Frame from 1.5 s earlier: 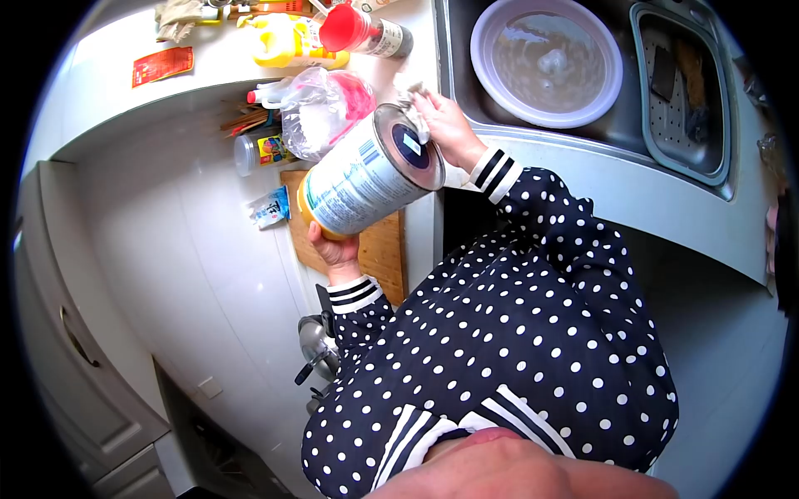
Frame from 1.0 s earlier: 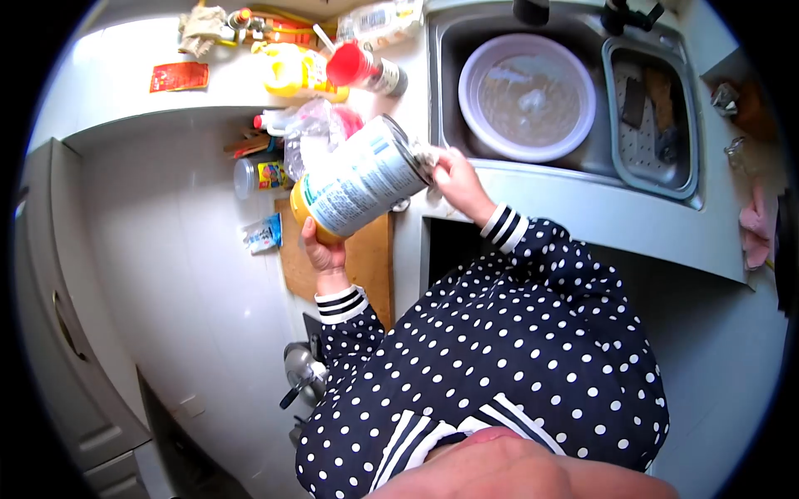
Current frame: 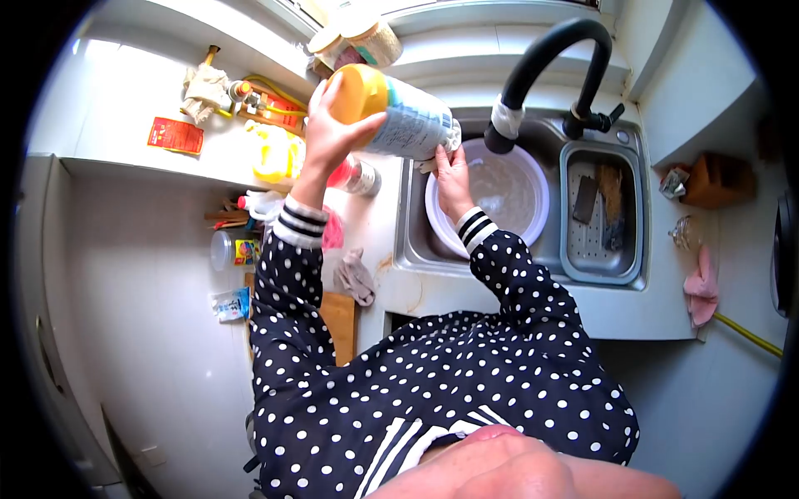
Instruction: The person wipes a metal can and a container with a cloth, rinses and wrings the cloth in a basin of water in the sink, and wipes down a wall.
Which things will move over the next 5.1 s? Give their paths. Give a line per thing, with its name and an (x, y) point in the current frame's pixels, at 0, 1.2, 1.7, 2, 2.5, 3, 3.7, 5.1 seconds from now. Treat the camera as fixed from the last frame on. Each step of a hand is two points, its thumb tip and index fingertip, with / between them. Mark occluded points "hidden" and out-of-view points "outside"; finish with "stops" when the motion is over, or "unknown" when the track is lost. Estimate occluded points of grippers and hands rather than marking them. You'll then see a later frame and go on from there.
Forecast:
metal can with yellow lid: (392, 115) (424, 39) (431, 60) (431, 60) (431, 60) (431, 60) (431, 60) hidden
white cloth: (447, 142) (458, 176) (450, 301) (414, 308) (365, 266) (380, 284) (388, 281) (447, 281)
left hand: (379, 117)/(338, 77) (433, 14)/(412, 2) (432, 301)/(429, 285) (421, 311)/(413, 294) (381, 267)/(374, 255) (392, 292)/(390, 279) (394, 279)/(395, 277) (459, 288)/(456, 279)
right hand: (441, 144)/(439, 134) (460, 181)/(462, 165) (461, 287)/(460, 280) (443, 298)/(440, 294) (455, 313)/(451, 308) (456, 311)/(450, 308) (443, 318)/(438, 319) (469, 298)/(462, 298)

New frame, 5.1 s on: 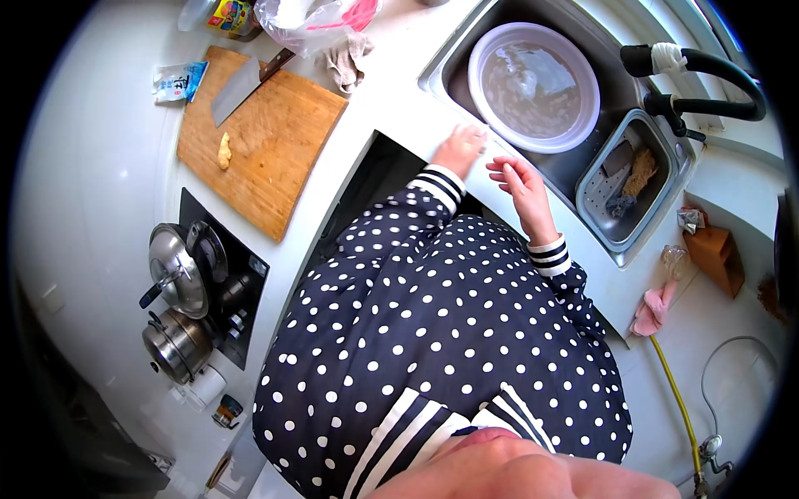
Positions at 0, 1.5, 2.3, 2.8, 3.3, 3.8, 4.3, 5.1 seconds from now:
white cloth: (472, 133) (538, 188) (390, 100) (391, 66) (403, 86) (384, 127) (552, 76) (530, 73)
left hand: (482, 149)/(481, 138) (532, 202)/(546, 194) (401, 100)/(392, 97) (395, 79)/(402, 67) (406, 94)/(416, 83) (390, 134)/(398, 124) (560, 90)/(547, 50) (522, 70)/(522, 64)
right hand: (506, 166)/(494, 161) (607, 235)/(601, 224) (585, 187)/(575, 176) (557, 165)/(546, 156) (545, 165)/(533, 157) (542, 168)/(531, 160) (584, 157)/(574, 147) (533, 96)/(530, 94)

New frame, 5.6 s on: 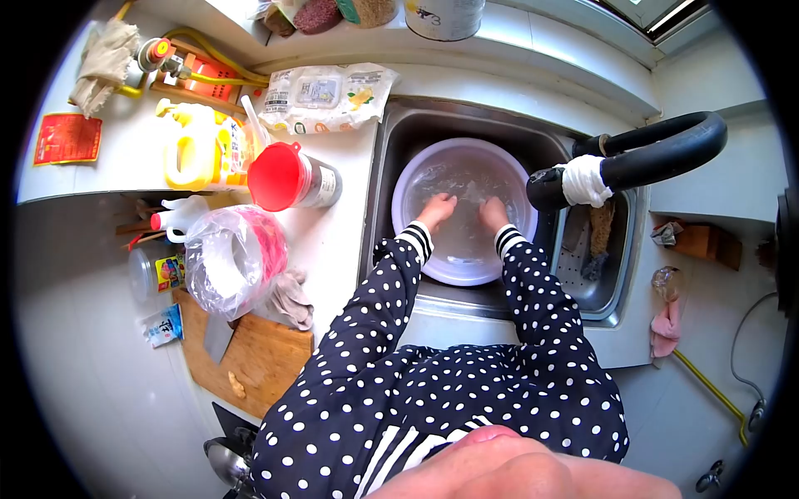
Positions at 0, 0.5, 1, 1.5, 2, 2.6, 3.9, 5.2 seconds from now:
white cloth: (466, 206) (461, 187) (469, 213) (482, 192) (460, 195) (482, 219) (484, 215) (477, 206)
clear jar with red funnel on top: (297, 180) (297, 180) (297, 180) (297, 180) (297, 180) (297, 180) (297, 180) (332, 249)
left hand: (457, 196)/(447, 193) (456, 172)/(466, 178) (450, 181)/(441, 185) (482, 194)/(488, 192) (468, 192)/(465, 180) (477, 196)/(490, 201) (457, 236)/(455, 228) (374, 279)/(328, 251)
right hand: (477, 202)/(476, 205) (461, 187)/(448, 184) (470, 218)/(474, 212) (491, 189)/(472, 189) (465, 219)/(457, 201) (482, 239)/(479, 228) (488, 183)/(488, 213) (492, 209)/(484, 212)

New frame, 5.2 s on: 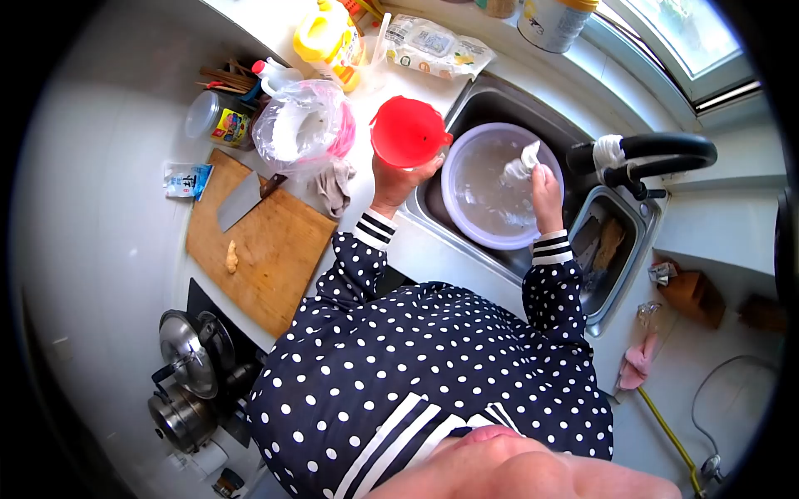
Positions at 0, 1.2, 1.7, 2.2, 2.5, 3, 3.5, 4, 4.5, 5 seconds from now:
white cloth: (524, 162) (468, 242) (442, 235) (425, 218) (424, 220) (431, 218) (405, 227) (397, 232) (395, 226) (404, 241)
clear jar with red funnel on top: (409, 140) (407, 204) (407, 191) (382, 194) (363, 202) (379, 199) (363, 230) (366, 236) stops
left hand: (443, 161)/(422, 123) (417, 242)/(397, 186) (447, 236)/(425, 182) (409, 230)/(376, 178) (370, 238)/(351, 187) (403, 253)/(381, 194) (388, 255)/(355, 211) (389, 259)/(361, 220) (391, 260)/(364, 214) (390, 259)/(362, 212)
right hand: (535, 167)/(527, 171) (464, 224)/(455, 192) (463, 205)/(447, 174) (443, 187)/(417, 182) (426, 209)/(419, 193) (431, 208)/(415, 171) (411, 215)/(413, 197) (398, 215)/(391, 211) (389, 216)/(380, 212) (400, 217)/(398, 225)

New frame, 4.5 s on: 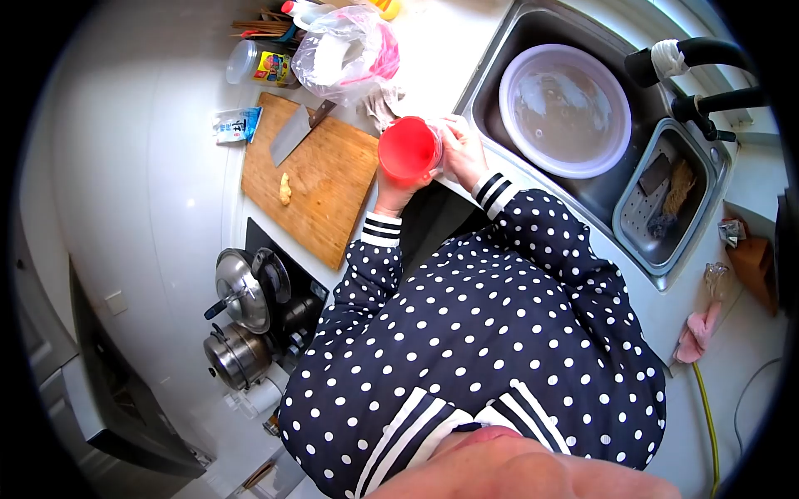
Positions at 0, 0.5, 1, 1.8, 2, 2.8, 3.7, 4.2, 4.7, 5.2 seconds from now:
white cloth: (446, 140) (459, 160) (445, 166) (450, 140) (444, 137) (456, 137) (443, 139) (437, 134) (447, 130) (432, 118)
left hand: (441, 173)/(410, 126) (439, 173)/(407, 124) (435, 175)/(412, 126) (438, 159)/(409, 128) (434, 167)/(408, 126) (426, 172)/(406, 117) (430, 154)/(398, 128) (431, 160)/(401, 128) (430, 162)/(407, 122) (415, 164)/(410, 121)
right hand: (437, 128)/(429, 125) (453, 133)/(451, 143) (449, 137)/(445, 131) (453, 125)/(448, 118) (444, 124)/(441, 118) (460, 132)/(456, 129) (440, 125)/(441, 116) (434, 124)/(432, 114) (447, 119)/(446, 109) (423, 112)/(427, 110)

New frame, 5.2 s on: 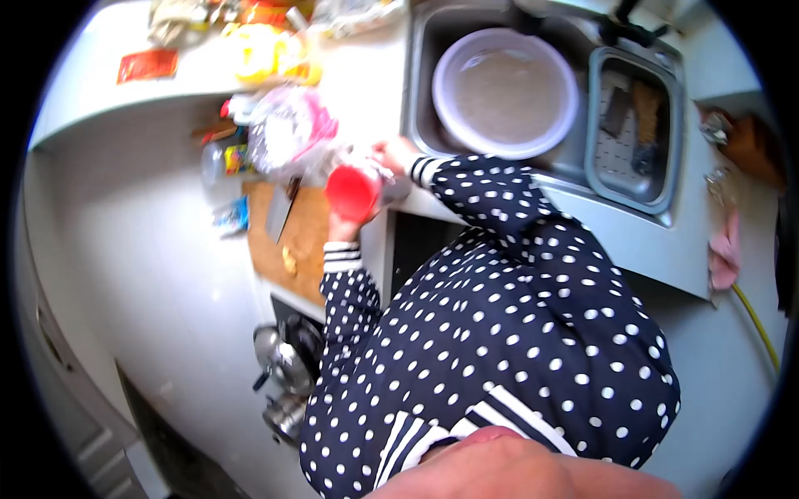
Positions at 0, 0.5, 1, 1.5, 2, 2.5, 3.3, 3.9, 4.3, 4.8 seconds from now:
white cloth: (378, 158) (415, 154) (479, 100) (335, 48) (271, 27) (252, 26) (263, 40) (412, 169) (398, 182) (397, 184)
left hand: (377, 206)/(355, 171) (382, 209)/(352, 173) (294, 227)/(284, 212) (239, 58)/(221, 57) (232, 41)/(224, 29) (228, 44)/(226, 28) (230, 47)/(219, 30) (378, 231)/(326, 198) (387, 204)/(360, 177) (386, 198)/(360, 175)
right hand: (367, 157)/(372, 153) (406, 135)/(407, 137) (475, 106)/(472, 88) (326, 51)/(337, 42) (264, 27)/(270, 22) (246, 25)/(254, 14) (262, 37)/(253, 28) (404, 170)/(411, 151) (389, 175)/(399, 170) (392, 183)/(396, 175)

